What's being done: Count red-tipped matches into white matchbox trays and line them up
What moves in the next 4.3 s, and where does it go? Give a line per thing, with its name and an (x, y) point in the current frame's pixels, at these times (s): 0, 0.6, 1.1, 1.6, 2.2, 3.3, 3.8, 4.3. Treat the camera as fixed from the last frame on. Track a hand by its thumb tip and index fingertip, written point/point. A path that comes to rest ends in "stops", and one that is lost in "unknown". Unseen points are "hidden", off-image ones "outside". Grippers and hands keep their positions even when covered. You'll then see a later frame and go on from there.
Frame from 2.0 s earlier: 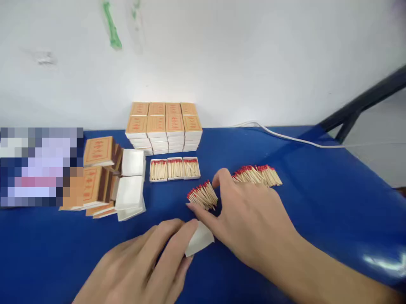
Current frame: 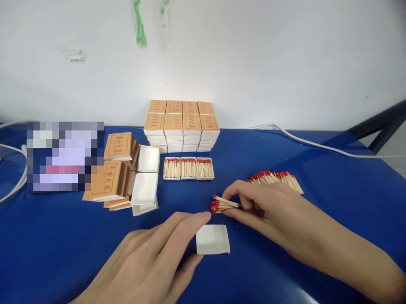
bunch of red-tipped matches: (225, 204) (227, 202) (247, 195) (210, 233) (209, 235) stops
left hand: (194, 242)/(209, 218) (192, 240)/(208, 221) (187, 240)/(202, 209) (188, 242)/(201, 203) (188, 244)/(200, 202) (186, 246)/(219, 233) (193, 245)/(214, 230) (195, 244)/(206, 241)
right hand: (222, 204)/(224, 208) (229, 201)/(229, 205) (245, 198)/(247, 204) (223, 232)/(210, 236) (219, 227)/(217, 236) (217, 230)/(228, 238) (213, 230)/(223, 238) (215, 222)/(218, 220)

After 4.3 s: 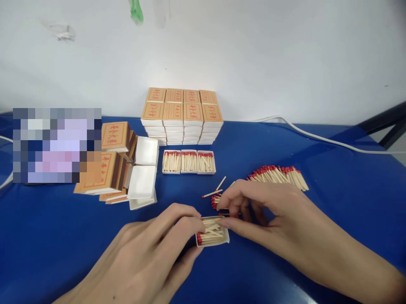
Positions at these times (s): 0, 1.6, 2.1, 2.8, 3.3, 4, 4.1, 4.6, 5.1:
white matchbox tray: (212, 231) (213, 233) (215, 237) (216, 239) (216, 239) (216, 238) (215, 239) (208, 226) (209, 226)
left hand: (194, 239)/(206, 236) (184, 238)/(215, 229) (195, 243)/(206, 239) (198, 242)/(209, 240) (196, 243)/(207, 239) (197, 246)/(206, 240) (194, 244)/(205, 240) (182, 237)/(183, 237) (184, 237)/(185, 234)
right hand: (215, 218)/(219, 216) (217, 216)/(217, 225) (222, 205)/(216, 192) (235, 179)/(234, 183) (230, 183)/(229, 187) (224, 205)/(228, 200) (223, 204)/(227, 202) (226, 200)/(230, 200) (228, 208)/(227, 209)

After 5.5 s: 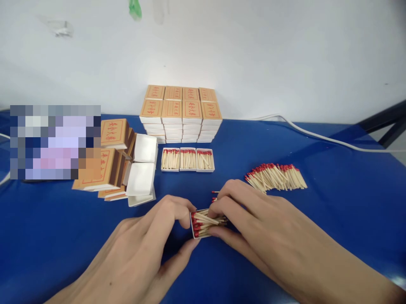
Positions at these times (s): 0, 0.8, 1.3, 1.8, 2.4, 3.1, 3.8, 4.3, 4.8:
white matchbox tray: (207, 223) (208, 223) (207, 222) (206, 219) (204, 215) (203, 214) (205, 222) (206, 224) (207, 228)
small bunch of red-tipped matches: (209, 220) (206, 221) (208, 221) (207, 219) (204, 214) (203, 214) (205, 222) (206, 227) (209, 237)
few red-tipped matches: (216, 194) (216, 194) (216, 194) (216, 194) (216, 194) (216, 194) (220, 198) (219, 199) (208, 206)
left hand: (187, 234)/(189, 228) (192, 234)/(199, 221) (183, 230)/(197, 225) (181, 231)/(202, 234) (187, 225)/(202, 224) (187, 218)/(190, 220) (195, 233)/(201, 214) (192, 232)/(212, 212) (196, 238)/(201, 198)
right hand: (216, 224)/(213, 226) (220, 222)/(217, 223) (222, 234)/(220, 230) (219, 232)/(214, 230) (220, 217)/(213, 222) (219, 213)/(212, 222) (219, 204)/(211, 204) (225, 198)/(228, 206) (215, 209)/(218, 212)

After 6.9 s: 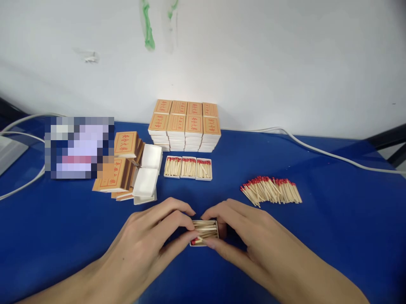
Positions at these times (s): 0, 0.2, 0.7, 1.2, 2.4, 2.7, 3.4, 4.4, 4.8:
left hand: (192, 229)/(193, 232) (195, 234)/(196, 232) (190, 244)/(198, 231) (190, 240)/(195, 241) (195, 246)/(201, 229) (198, 248)/(202, 239) (195, 245)/(202, 238) (189, 242)/(201, 241) (192, 240)/(203, 235)
right hand: (206, 238)/(203, 235) (204, 239)/(203, 235) (206, 233)/(202, 233) (205, 230)/(202, 231) (203, 227)/(213, 231) (202, 223)/(212, 230) (201, 224)/(211, 231) (203, 235)/(202, 218) (207, 234)/(207, 226)

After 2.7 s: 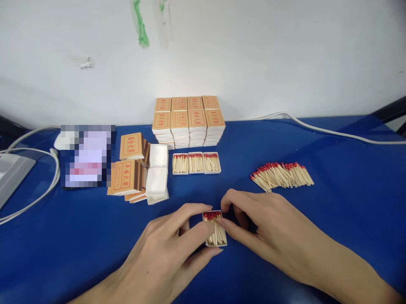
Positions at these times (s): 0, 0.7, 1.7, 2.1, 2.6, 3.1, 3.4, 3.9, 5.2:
white matchbox tray: (214, 229) (214, 228) (213, 227) (213, 223) (212, 223) (239, 174) (230, 161) (226, 162) (225, 161)
left hand: (216, 239)/(220, 230) (213, 238)/(219, 230) (207, 235)/(219, 232) (210, 233)/(220, 227) (201, 231)/(210, 209) (201, 231)/(208, 206) (203, 232)/(209, 207) (200, 233)/(205, 198) (211, 260)/(213, 269)
right hand: (217, 215)/(227, 221) (216, 216)/(227, 222) (220, 227)/(216, 211) (224, 225)/(222, 217) (216, 242)/(216, 218) (240, 185)/(243, 167) (232, 170)/(231, 155) (227, 171)/(224, 155) (159, 189)/(166, 202)

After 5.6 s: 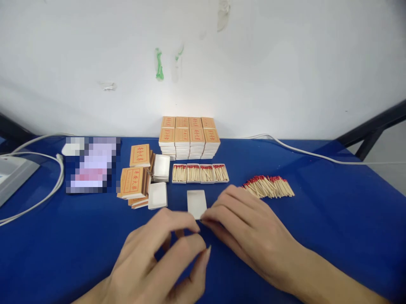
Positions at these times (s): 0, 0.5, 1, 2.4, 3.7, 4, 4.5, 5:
white matchbox tray: (197, 203) (215, 228) (209, 230) stops
left hand: (190, 241)/(202, 245) (202, 240)/(219, 229) (203, 238)/(210, 233) (203, 237)/(215, 211) stops
right hand: (206, 216)/(206, 222) (231, 206)/(233, 212) (237, 184)/(240, 189) (249, 188)/(257, 198) (252, 186)/(257, 197) (254, 185)/(259, 198) (253, 186)/(257, 199) (239, 198)/(242, 205)

